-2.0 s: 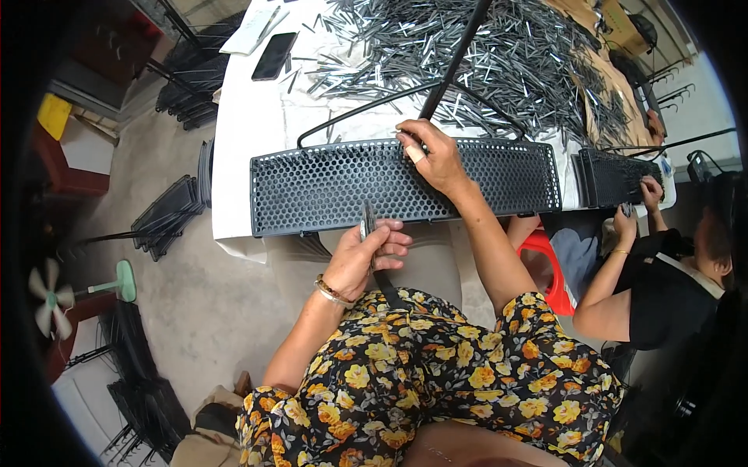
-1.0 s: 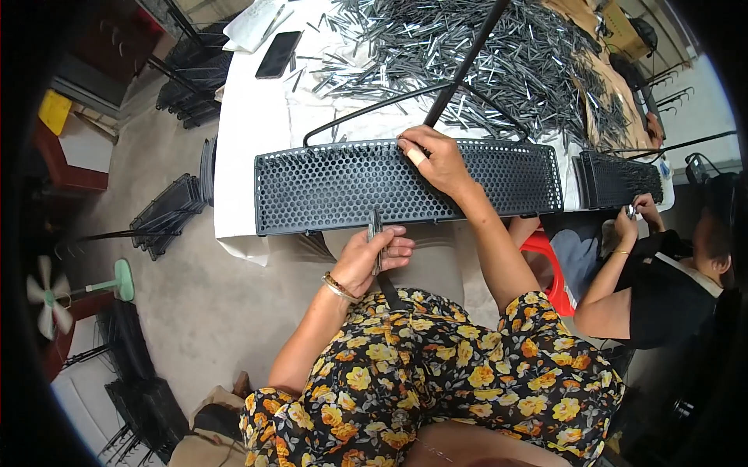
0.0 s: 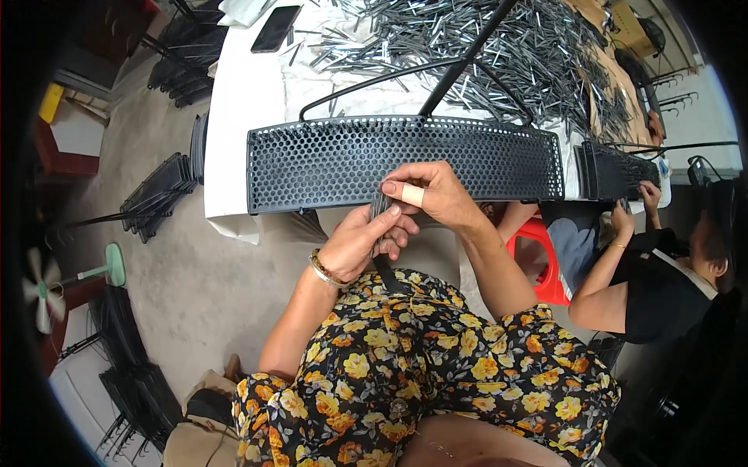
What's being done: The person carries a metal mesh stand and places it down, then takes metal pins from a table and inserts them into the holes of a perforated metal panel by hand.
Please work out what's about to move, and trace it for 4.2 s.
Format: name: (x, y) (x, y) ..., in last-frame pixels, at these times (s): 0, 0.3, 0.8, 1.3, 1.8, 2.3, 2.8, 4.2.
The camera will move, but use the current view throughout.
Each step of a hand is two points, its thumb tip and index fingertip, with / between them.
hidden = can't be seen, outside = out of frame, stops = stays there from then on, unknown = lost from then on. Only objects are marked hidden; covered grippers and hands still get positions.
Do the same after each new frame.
left hand: (395, 206)/(411, 213) (395, 201)/(410, 205) (377, 190)/(400, 197) stops
right hand: (389, 186)/(385, 188) (406, 177)/(399, 179) (402, 165)/(397, 167) (429, 122)/(424, 122) (418, 110)/(417, 102) (417, 108)/(415, 100) (420, 112)/(418, 105) (407, 124)/(408, 115)

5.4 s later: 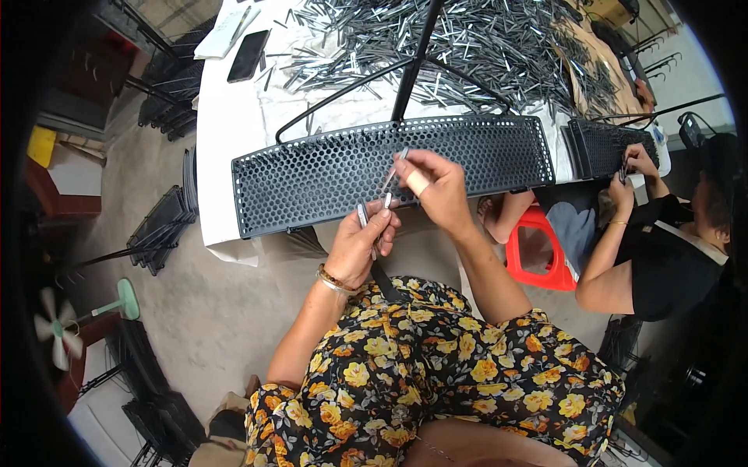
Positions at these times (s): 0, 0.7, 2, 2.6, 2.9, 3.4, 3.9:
bundle of metal pins: (374, 215) (376, 214) (379, 209) (462, 194) (468, 198) (432, 208) (420, 207)
left hand: (383, 206)/(395, 211) (382, 208)/(396, 205) (394, 202)/(407, 200) (468, 199)/(471, 202) (472, 202)/(473, 205) (442, 200)/(454, 203) (425, 206)/(441, 206)
right hand: (400, 164)/(398, 160) (389, 129)/(391, 114) (400, 187)/(395, 186) (485, 183)/(473, 182) (493, 188)/(483, 185) (480, 135)/(475, 126) (443, 119)/(444, 105)

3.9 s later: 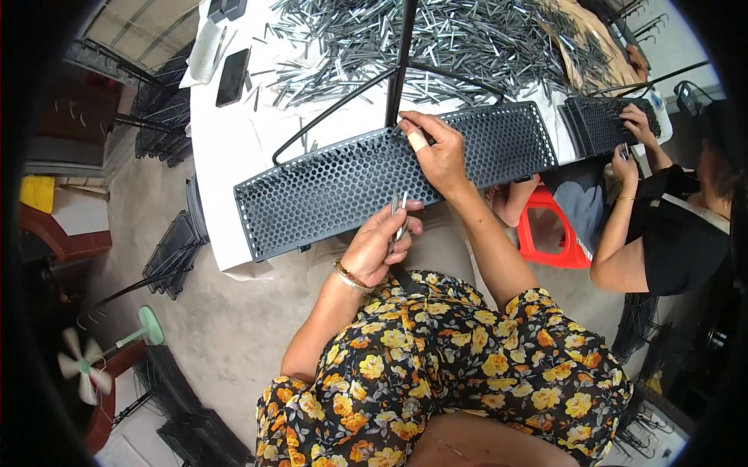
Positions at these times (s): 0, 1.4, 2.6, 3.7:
bundle of metal pins: (397, 212) (390, 199) (385, 207) (386, 206)
right hand: (406, 127)/(406, 113) (396, 183)/(391, 187) (398, 118)/(401, 112) (400, 122)/(398, 115)

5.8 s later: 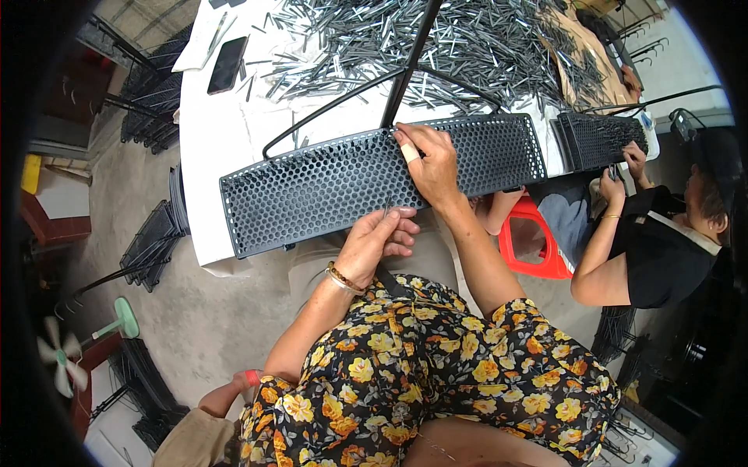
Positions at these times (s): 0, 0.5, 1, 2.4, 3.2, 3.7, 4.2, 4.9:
bundle of metal pins: (388, 209) (385, 208) (384, 209) (378, 201) (377, 196) stops
left hand: (395, 210)/(413, 215) (392, 209)/(410, 213) (389, 211)/(407, 215) (383, 200)/(400, 200) stops
right hand: (401, 138)/(402, 129) (402, 138)/(403, 129) (400, 140)/(401, 131) (423, 132)/(421, 127) (401, 141)/(401, 133) (407, 132)/(407, 124) (401, 129)/(400, 121) (399, 134)/(398, 124)

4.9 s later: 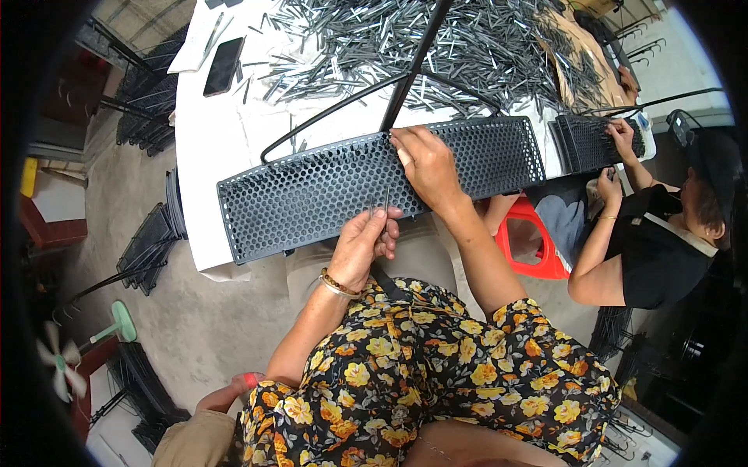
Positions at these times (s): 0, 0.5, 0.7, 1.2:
bundle of metal pins: (380, 204) (382, 202) (389, 208) (405, 209)
left hand: (382, 209)/(400, 215) (384, 206)/(400, 214) (396, 210)/(411, 222) (413, 217)/(422, 223)
right hand: (398, 143)/(398, 133) (399, 174)/(393, 172) (398, 199)/(389, 198) (414, 192)/(405, 189)

